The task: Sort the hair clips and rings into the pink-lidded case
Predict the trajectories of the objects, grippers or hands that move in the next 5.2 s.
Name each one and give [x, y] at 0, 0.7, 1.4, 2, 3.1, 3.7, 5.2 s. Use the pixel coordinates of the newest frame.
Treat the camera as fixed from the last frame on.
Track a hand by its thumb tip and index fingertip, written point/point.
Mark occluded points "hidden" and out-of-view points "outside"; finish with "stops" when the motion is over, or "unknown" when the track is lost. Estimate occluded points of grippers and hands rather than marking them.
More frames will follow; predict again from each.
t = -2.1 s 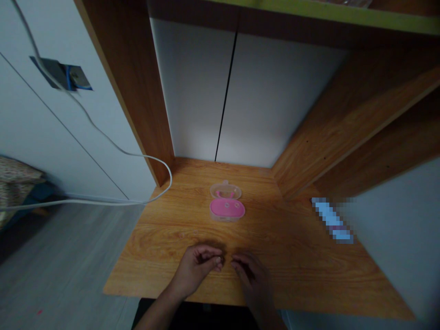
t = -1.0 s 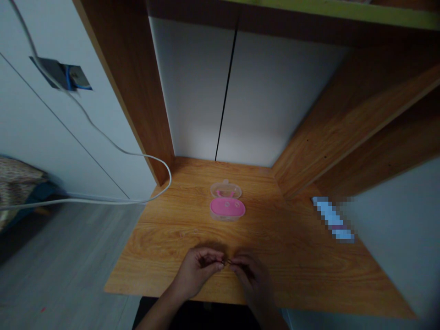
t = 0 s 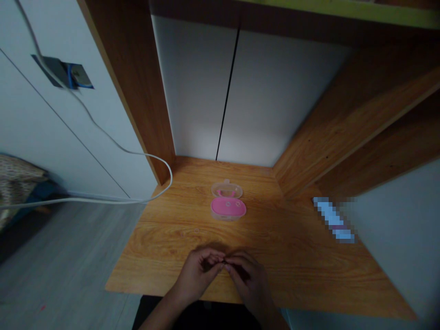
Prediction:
small dark ring: [225, 261] [223, 259] [225, 264] [236, 230] [219, 200] stops
left hand: [225, 265]/[226, 259] [221, 262]/[224, 260] [223, 266]/[224, 264] [224, 263]/[225, 261] [220, 258]/[223, 259] [180, 233]/[180, 227] [213, 243]/[212, 243]
right hand: [228, 266]/[225, 263] [228, 263]/[225, 264] [232, 267]/[227, 265] [239, 229]/[235, 232] [230, 207]/[219, 199] [223, 253]/[211, 252] [215, 250]/[211, 241]

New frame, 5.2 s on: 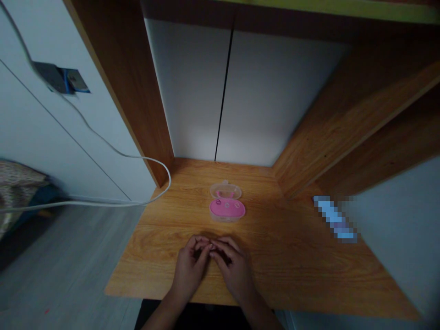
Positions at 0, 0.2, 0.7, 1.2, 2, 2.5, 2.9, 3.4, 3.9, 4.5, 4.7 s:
right hand: [214, 252]/[209, 243] [215, 251]/[210, 245] [217, 249]/[214, 249] [219, 248]/[216, 245] [220, 248]/[215, 244] [222, 248]/[224, 249] [225, 247]/[224, 247] [220, 249]/[217, 245] stops

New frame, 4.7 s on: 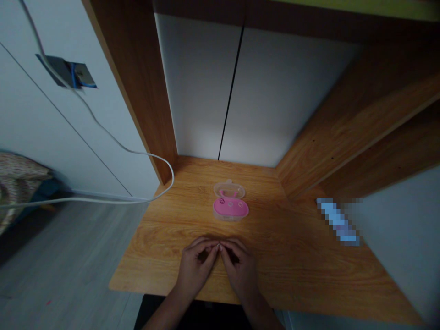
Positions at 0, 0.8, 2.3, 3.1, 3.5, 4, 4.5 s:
pink oval case with clear hinged lid: [230, 206] [230, 206] [226, 216] [217, 225] [223, 233] [226, 236] [226, 237]
small dark ring: [222, 201] [222, 201] [222, 203] [211, 213] [214, 224] [215, 229] hidden
left hand: [218, 248]/[221, 246] [215, 244]/[218, 243] [212, 241]/[213, 236] [219, 246]/[200, 218] [217, 246]/[198, 218] [219, 247]/[210, 223] [218, 248]/[207, 222]
right hand: [223, 248]/[218, 246] [228, 237]/[225, 241] [234, 236]/[247, 211] [229, 245]/[231, 224] [228, 250]/[240, 223] [229, 249]/[252, 212] [233, 250]/[241, 226]

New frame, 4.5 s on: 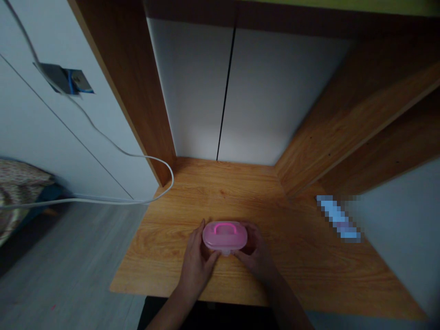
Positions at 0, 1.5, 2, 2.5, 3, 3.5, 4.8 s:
left hand: [217, 248]/[205, 222] [224, 255]/[211, 227] [222, 253]/[211, 229] [221, 253]/[211, 231] [220, 253]/[212, 231] [227, 257]/[214, 226] [224, 253]/[217, 232]
right hand: [232, 249]/[240, 226] [229, 252]/[230, 231] [230, 252]/[229, 230] [230, 253]/[228, 231] [230, 254]/[229, 233] [229, 251]/[227, 231] [230, 252]/[225, 237]

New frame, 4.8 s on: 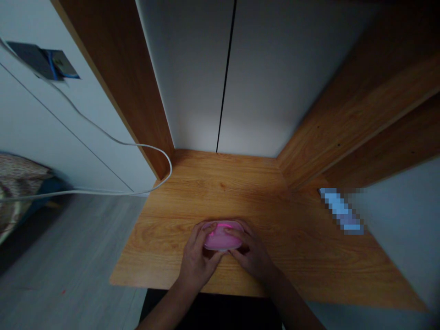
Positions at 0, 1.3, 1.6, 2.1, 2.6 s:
pink oval case with clear hinged lid: [223, 237] [229, 225] [251, 216] [289, 200] [290, 186]
left hand: [224, 248]/[216, 227] [218, 240]/[205, 216] [218, 239]/[209, 217] [217, 240]/[212, 220] [217, 240]/[213, 220]
right hand: [230, 246]/[225, 231] [238, 241]/[234, 221] [255, 231]/[257, 213] [286, 211]/[300, 200] [285, 192]/[299, 183]

